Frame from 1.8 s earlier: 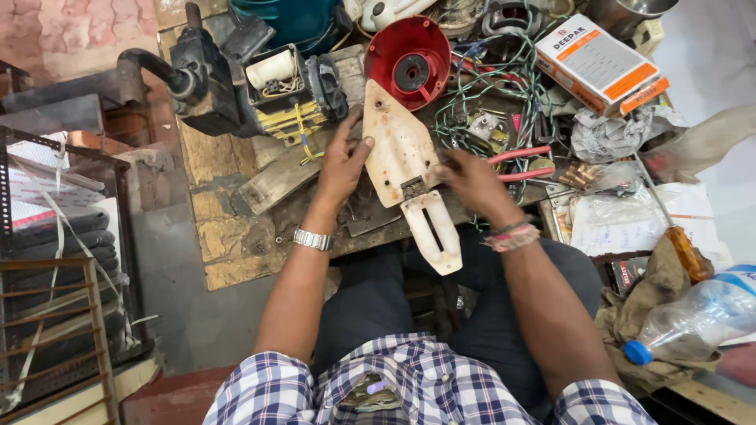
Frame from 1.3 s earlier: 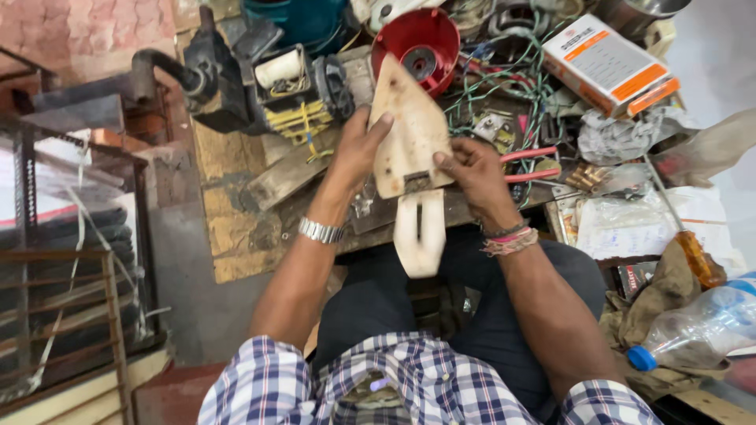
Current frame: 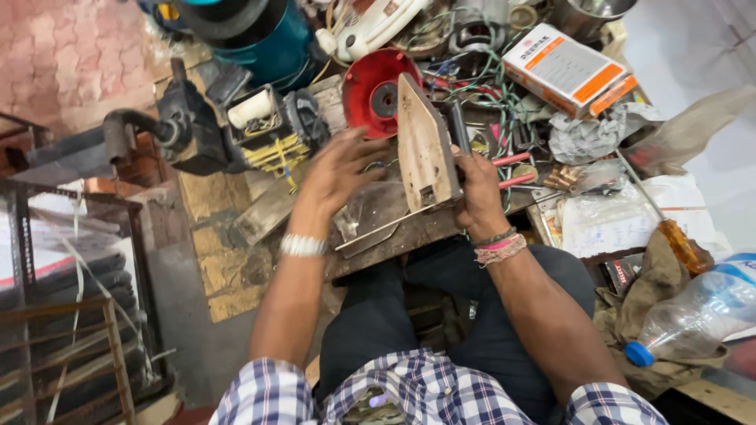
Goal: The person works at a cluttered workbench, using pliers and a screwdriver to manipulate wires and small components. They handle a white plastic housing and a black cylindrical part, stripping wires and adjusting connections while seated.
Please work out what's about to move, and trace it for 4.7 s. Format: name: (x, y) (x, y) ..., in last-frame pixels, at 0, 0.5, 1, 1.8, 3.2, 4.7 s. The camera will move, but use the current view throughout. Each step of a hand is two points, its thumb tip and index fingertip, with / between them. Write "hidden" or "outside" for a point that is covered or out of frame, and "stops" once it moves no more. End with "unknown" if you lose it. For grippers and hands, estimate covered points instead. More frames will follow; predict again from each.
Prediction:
iron cover with black handle: (428, 144) (413, 146) (372, 173) (360, 166) stops
white slotted iron element plate: (378, 230) (383, 168) hidden hidden hidden hidden
orange-handled screwdriver: (669, 227) (669, 227) (669, 227) (669, 227) (662, 224) (349, 242)
left hand: (348, 139)/(362, 130) (368, 181)/(385, 170) (360, 171)/(368, 164) (353, 166)/(344, 152) (348, 152)/(343, 148) (343, 150)/(335, 149)
right hand: (455, 153)/(448, 158) (442, 153)/(444, 159) (410, 181)/(420, 143) (525, 160)/(529, 150) (651, 235)/(684, 235) (401, 247)/(399, 237)

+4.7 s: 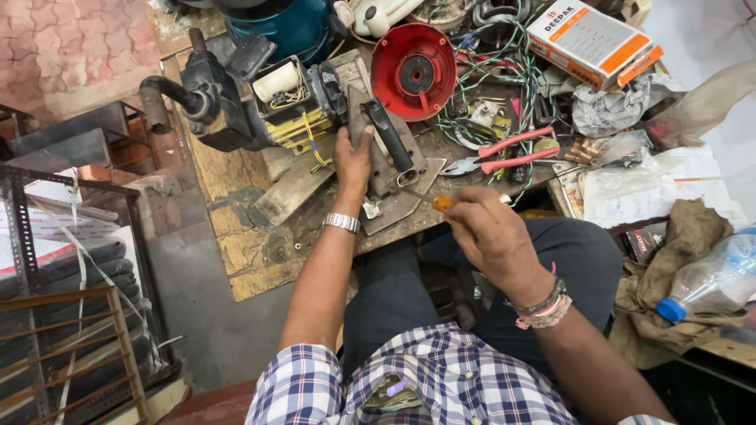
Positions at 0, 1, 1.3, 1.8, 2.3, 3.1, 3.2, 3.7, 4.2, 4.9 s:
iron cover with black handle: (384, 144) (393, 147) (398, 149) (396, 141) (374, 134) (382, 137) (384, 142) (389, 123) stops
orange-handled screwdriver: (439, 203) (440, 221) (442, 237) (428, 202) (371, 176) (408, 178) (414, 181) (463, 162) (434, 139) (492, 114)
left hand: (370, 127)/(361, 127) (378, 128)/(370, 128) (381, 127)/(372, 127) (376, 127)/(366, 131) (372, 124)/(362, 127) (378, 129)/(358, 127) (384, 136)/(363, 130) (335, 152)/(328, 139) (403, 123)/(413, 120) (386, 150)/(391, 131)
right hand: (452, 220)/(455, 209) (429, 229)/(449, 216) (440, 241)/(433, 228) (436, 191)/(426, 197) (411, 191)/(397, 192) (430, 182)/(452, 159) (433, 170)/(455, 158) (486, 159)/(486, 151) (429, 176)/(431, 152) (478, 152)/(479, 119)

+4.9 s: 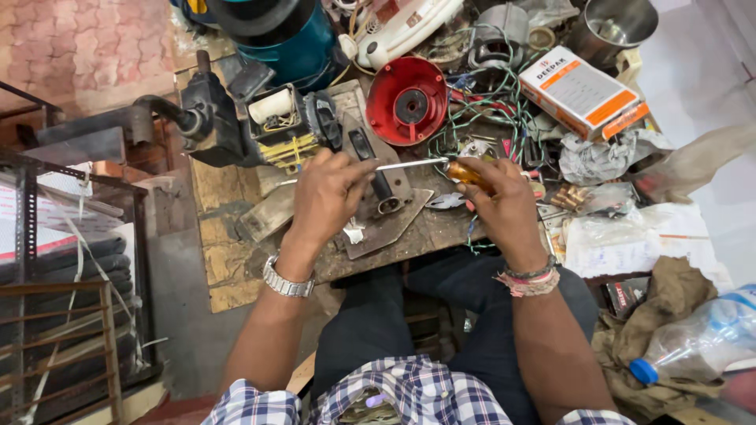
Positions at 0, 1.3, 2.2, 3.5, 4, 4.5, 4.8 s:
iron cover with black handle: (374, 174) (374, 174) (374, 174) (401, 190) (396, 183) stops
orange-handled screwdriver: (451, 168) (435, 201) (475, 182) (436, 219) (434, 206) stops
left hand: (371, 180)/(377, 163) (400, 201)/(410, 195) (435, 176)/(430, 145) (402, 151)/(409, 141) (402, 150)/(407, 138) (404, 152)/(409, 140) (401, 148)/(403, 128)
right hand: (460, 190)/(463, 159) (436, 218)/(436, 191) (491, 195)/(518, 170) (434, 231)/(440, 214) (459, 199)/(449, 196) (448, 222)/(462, 208) (431, 217)/(443, 184)

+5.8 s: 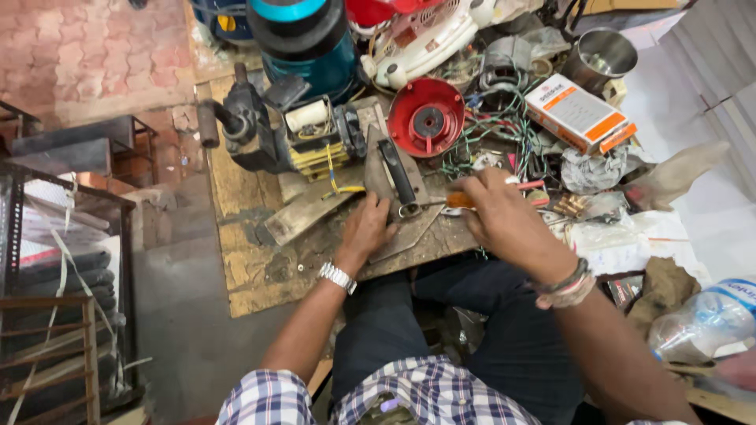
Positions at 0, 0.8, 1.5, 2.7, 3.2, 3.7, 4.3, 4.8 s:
orange-handled screwdriver: (452, 201) (455, 198) (460, 211) (426, 226) (436, 228) (419, 227) (408, 224) (399, 230)
right hand: (462, 215)/(455, 185) (461, 210)/(466, 179) (473, 228)/(485, 200) (446, 254)/(431, 245) (457, 255)/(448, 247) (414, 246)/(406, 235) (393, 223)/(392, 217) (374, 244)/(392, 243)

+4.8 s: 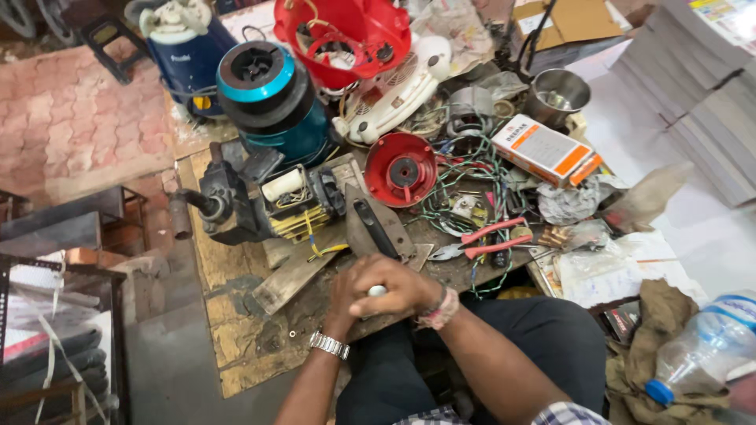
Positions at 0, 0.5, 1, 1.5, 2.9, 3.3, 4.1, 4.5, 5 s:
orange-handled screwdriver: (376, 290) (374, 282) hidden hidden (445, 221) (409, 234) stops
left hand: (386, 283)/(377, 260) (380, 277)/(377, 265) (385, 269)/(375, 263) (379, 273)/(373, 266) (377, 272)/(369, 267) (376, 272)/(368, 267) (375, 272)/(367, 264) (369, 266)/(364, 260) (397, 256)/(397, 242)
right hand: (352, 309)/(371, 303) (341, 294)/(353, 293) (372, 303)/(363, 287) (374, 279)/(376, 259) (456, 232)/(452, 224) (409, 260)/(406, 247) (406, 259)/(405, 252) (410, 243)/(409, 234) (404, 254)/(402, 245)

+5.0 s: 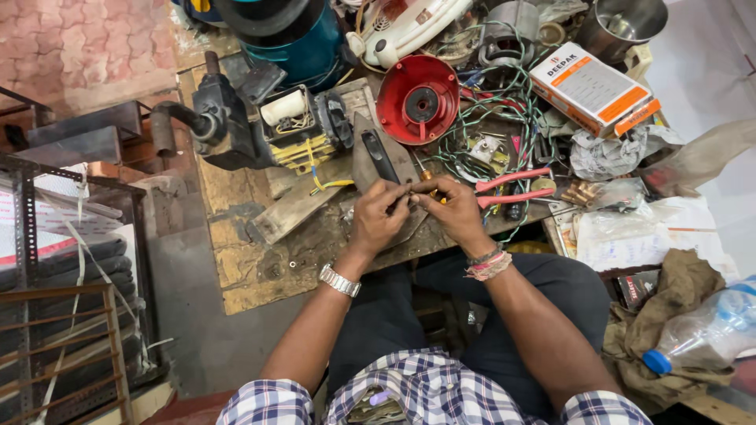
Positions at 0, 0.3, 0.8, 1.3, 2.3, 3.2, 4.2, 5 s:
iron cover with black handle: (380, 157) (380, 157) (380, 157) (380, 157) (393, 128) (430, 88) (421, 91) (421, 91)
white slotted iron element plate: hidden hidden hidden hidden (387, 195) (389, 179) (388, 176) (380, 154)
left hand: (406, 199)/(408, 184) (406, 204)/(406, 193) (319, 233)/(315, 228) (336, 233)/(333, 220) (385, 111)/(382, 105) (440, 62)/(430, 47) (384, 181)/(407, 181) (384, 170)/(388, 159)
right hand: (415, 198)/(414, 188) (417, 204)/(417, 197) (421, 203)/(415, 196) (410, 204)/(413, 185) (416, 220)/(406, 206) (414, 218)/(411, 202) (426, 190)/(424, 173) (427, 193)/(425, 177)

